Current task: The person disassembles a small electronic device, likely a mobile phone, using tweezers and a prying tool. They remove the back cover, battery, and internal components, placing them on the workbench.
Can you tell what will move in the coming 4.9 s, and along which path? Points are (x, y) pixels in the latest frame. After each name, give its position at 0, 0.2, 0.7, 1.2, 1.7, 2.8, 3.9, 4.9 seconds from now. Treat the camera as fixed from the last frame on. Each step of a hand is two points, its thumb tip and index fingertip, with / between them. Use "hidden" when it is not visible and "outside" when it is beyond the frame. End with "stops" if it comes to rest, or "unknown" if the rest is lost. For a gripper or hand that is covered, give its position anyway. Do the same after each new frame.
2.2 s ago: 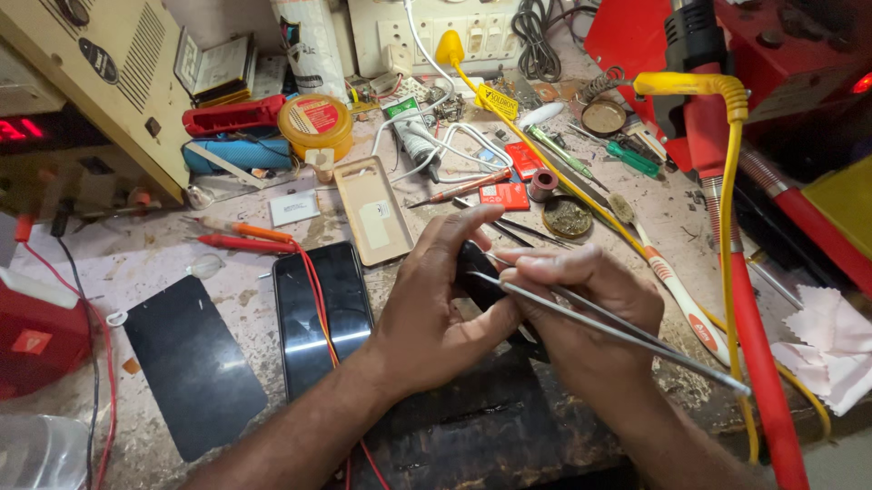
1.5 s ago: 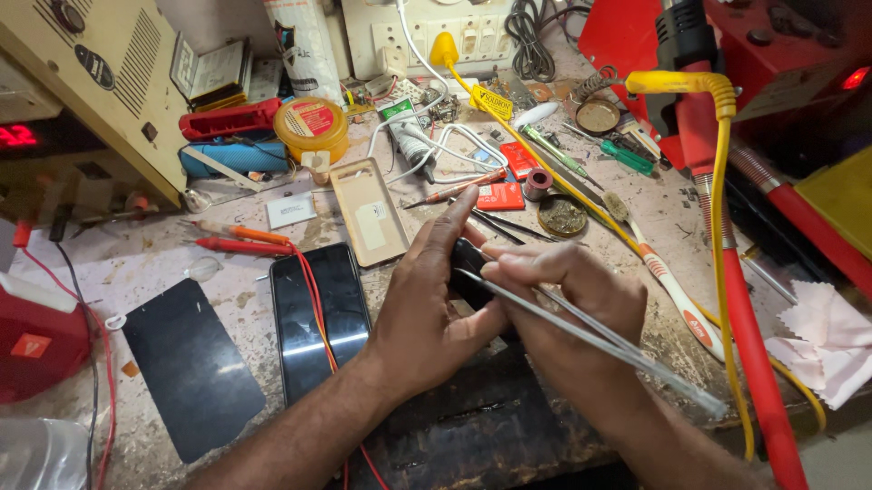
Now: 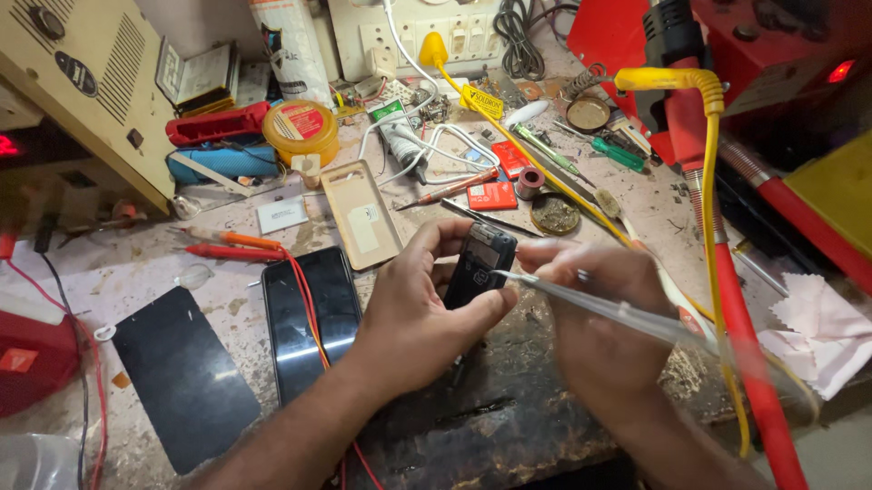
small black mobile phone: (476, 279) (467, 281) (475, 293) (469, 293) (459, 288) stops
long silver tweezers: (620, 313) (657, 222) (563, 298) (572, 294) stops
green precision screwdriver: (549, 151) (549, 151) (549, 151) (549, 151) (545, 112) (521, 246) (516, 249) (514, 246)
black sticker sheet: (473, 282) (464, 279) (468, 297) (463, 295) (455, 290) stops
left hand: (506, 298)/(474, 239) (495, 289)/(472, 243) (497, 332)/(473, 240) (489, 326)/(466, 244) (480, 313)/(457, 250) (472, 315)/(444, 263) stops
right hand: (544, 260)/(570, 248) (597, 224)/(592, 217) (577, 316)/(595, 305) (580, 183)/(577, 183) (562, 134)/(558, 88) (503, 285)/(534, 201) (510, 265)/(528, 205) (513, 271)/(527, 205)

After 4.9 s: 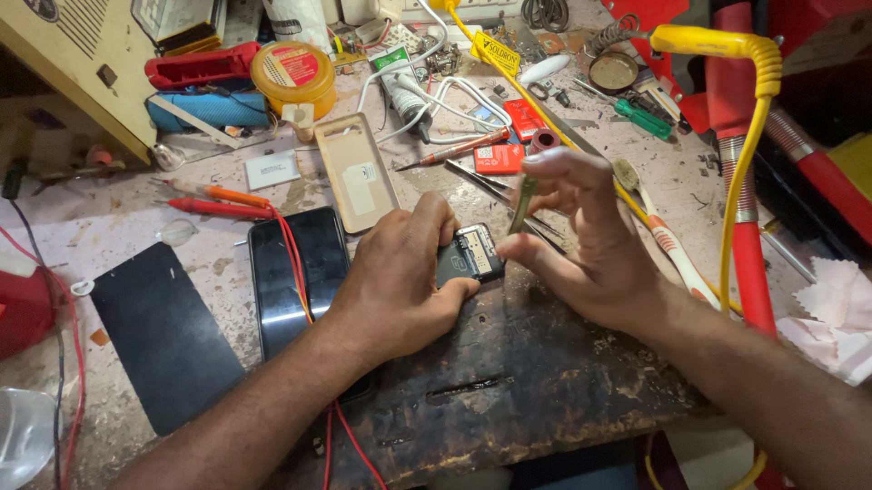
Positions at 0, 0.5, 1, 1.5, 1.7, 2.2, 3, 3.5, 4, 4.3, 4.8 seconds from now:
small black mobile phone: (458, 260) (457, 260) (457, 260) (458, 260) (458, 261) (467, 219) (466, 192) (466, 188) (465, 185) stops
green precision screwdriver: (519, 216) (519, 215) (516, 208) (518, 211) (518, 219) (563, 166) hidden hidden hidden hidden hidden
black sticker sheet: (451, 263) (451, 263) (449, 263) (449, 264) (450, 265) (463, 227) hidden hidden hidden hidden hidden
left hand: (469, 285)/(442, 236) (469, 284)/(440, 233) (467, 287)/(440, 238) (471, 290)/(446, 238) (470, 294)/(451, 234) (485, 240)/(454, 182) (462, 173)/(451, 112) (470, 226)/(440, 107) (467, 216)/(444, 107) (464, 223)/(438, 104) (465, 204)/(439, 108)
right hand: (517, 243)/(537, 173) (522, 236)/(540, 168) (514, 237)/(532, 161) (515, 248)/(529, 178) (512, 249)/(526, 177) (557, 193)/(546, 167) (492, 259)/(476, 204) (493, 257)/(477, 197) (486, 256)/(473, 197) stops

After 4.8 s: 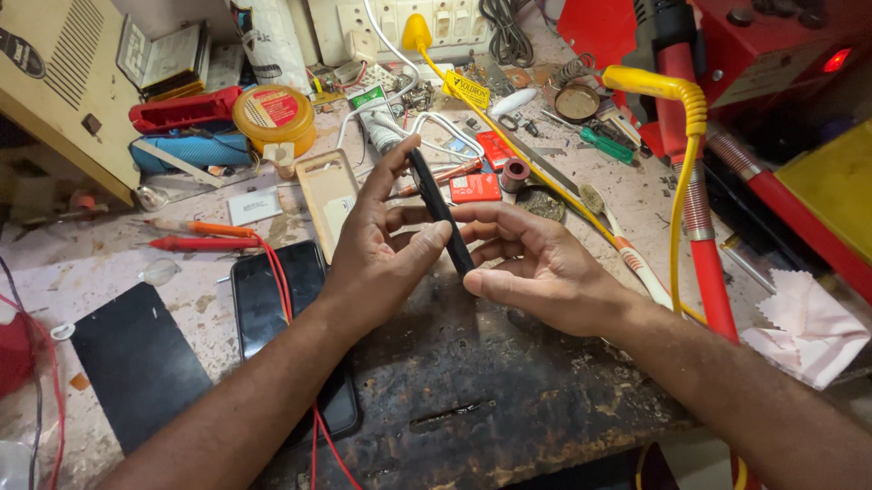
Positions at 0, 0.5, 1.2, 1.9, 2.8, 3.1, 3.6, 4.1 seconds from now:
small black mobile phone: (440, 211) (430, 233) (438, 237) (466, 238) (479, 248) (482, 246) (479, 261) (467, 206)
black sticker sheet: hidden hidden hidden hidden (473, 259) (480, 257) (473, 261) (465, 207)
left hand: (445, 231)/(417, 140) (421, 223)/(416, 163) (403, 190)/(413, 158) (476, 246)/(428, 184) (512, 261)/(441, 216) (513, 278)/(447, 167) (493, 268)/(458, 194) (414, 196)/(417, 165)
right hand: (468, 286)/(447, 221) (463, 307)/(441, 233) (462, 313)/(442, 235) (501, 249)/(488, 197) (526, 246)/(553, 213) (537, 211)/(526, 194) (489, 237)/(484, 186) (488, 237)/(492, 167)

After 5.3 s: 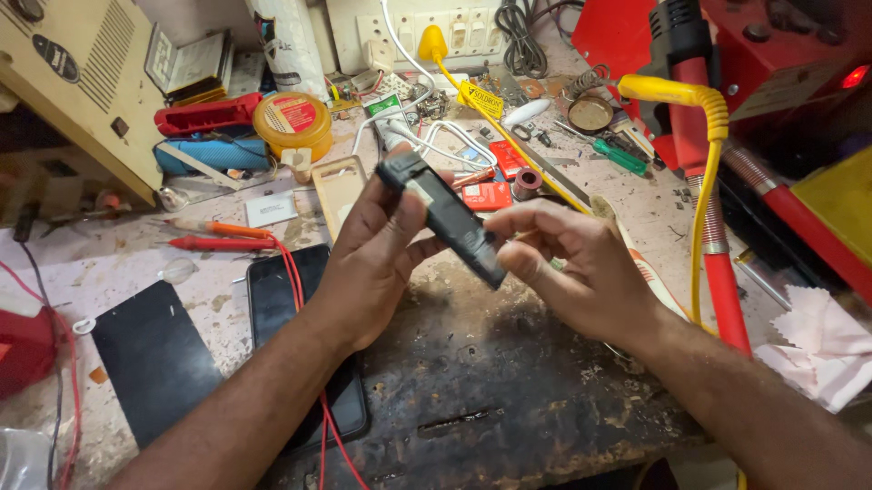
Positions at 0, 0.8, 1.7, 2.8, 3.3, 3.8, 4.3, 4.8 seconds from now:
small black mobile phone: (443, 218) (458, 255) (459, 258) (472, 277) (458, 265) (458, 271) (425, 234) (414, 224)
black sticker sheet: (446, 212) (461, 252) (464, 251) (503, 223) (489, 226) (495, 232) (545, 178) (521, 180)
left hand: (411, 191)/(416, 147) (441, 215)/(456, 175) (433, 211)/(465, 180) (453, 241)/(475, 181) (448, 236)/(448, 177) (449, 242)/(446, 179) (418, 212)/(394, 157) (378, 182)/(389, 145)
right hand: (494, 265)/(494, 223) (475, 304)/(486, 287) (471, 293)/(473, 262) (534, 209)/(536, 213) (522, 226)/(520, 197) (509, 250)/(507, 229) (563, 168)/(564, 172) (534, 174)/(538, 168)

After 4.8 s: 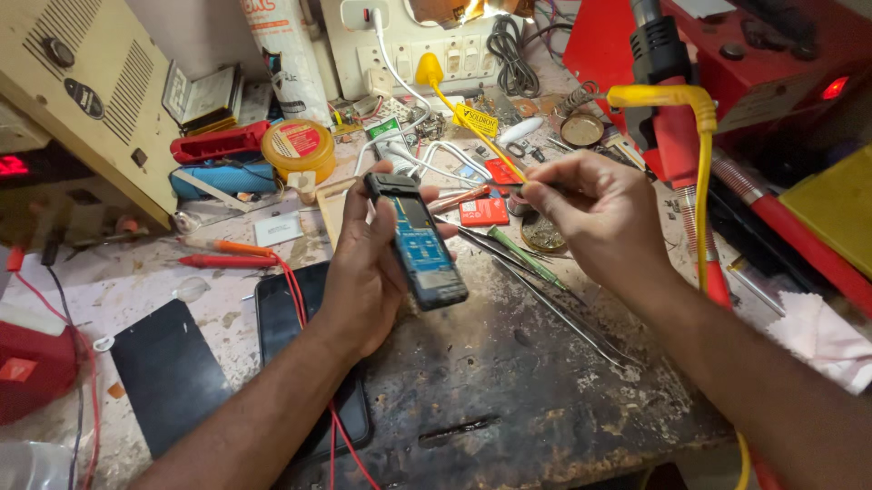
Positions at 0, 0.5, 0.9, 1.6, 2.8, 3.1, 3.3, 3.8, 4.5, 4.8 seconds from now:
small black mobile phone: (416, 240) (416, 249) (429, 234) (448, 265) (436, 227) (437, 228) (431, 220) (434, 225) (462, 250) (466, 251)
black sticker sheet: (518, 195) (466, 173) stops
left hand: (380, 200)/(391, 164) (375, 200)/(417, 169) (386, 201)/(395, 155) (457, 266)/(444, 215) (427, 221)/(423, 181) (450, 253)/(394, 174) (446, 246)/(385, 168) (454, 260)/(385, 159) (482, 288)/(426, 169) (479, 285)/(431, 178)
right hand: (531, 189)/(534, 182) (469, 202)/(470, 197) (469, 260)/(467, 234) (473, 256)/(481, 252) (467, 301)/(459, 242) (468, 313)/(466, 260) (470, 303)/(462, 250) (476, 285)/(458, 253) (483, 254)/(497, 215) (477, 250)/(486, 220)

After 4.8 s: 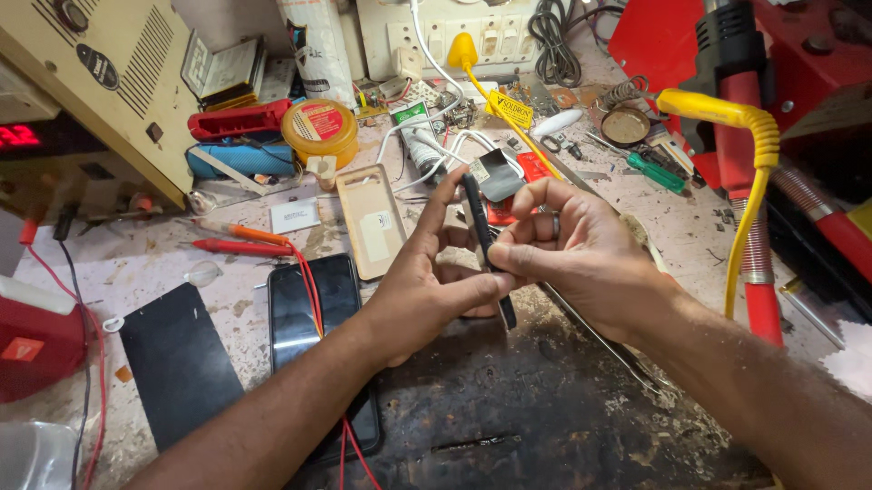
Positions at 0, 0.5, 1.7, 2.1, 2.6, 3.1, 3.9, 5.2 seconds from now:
small black mobile phone: (488, 249) (462, 231) (461, 223) (442, 215) (443, 220) (438, 218) (411, 202) (419, 207)
dark pointed tweezers: (532, 264) (532, 264) (532, 264) (532, 264) (532, 264) (532, 264) (504, 236) (587, 213)
left hand: (500, 285)/(456, 169) (483, 260)/(420, 153) (479, 286)/(400, 160) (453, 255)/(381, 167) (472, 263)/(436, 177) (468, 253)/(402, 178) (449, 236)/(354, 166) (455, 245)/(369, 179)
right hand: (500, 249)/(512, 217) (503, 279)/(489, 227) (497, 297)/(473, 195) (493, 281)/(474, 191) (502, 268)/(485, 199) (587, 335)/(590, 307) (521, 253)/(524, 235) (528, 232)/(578, 195)

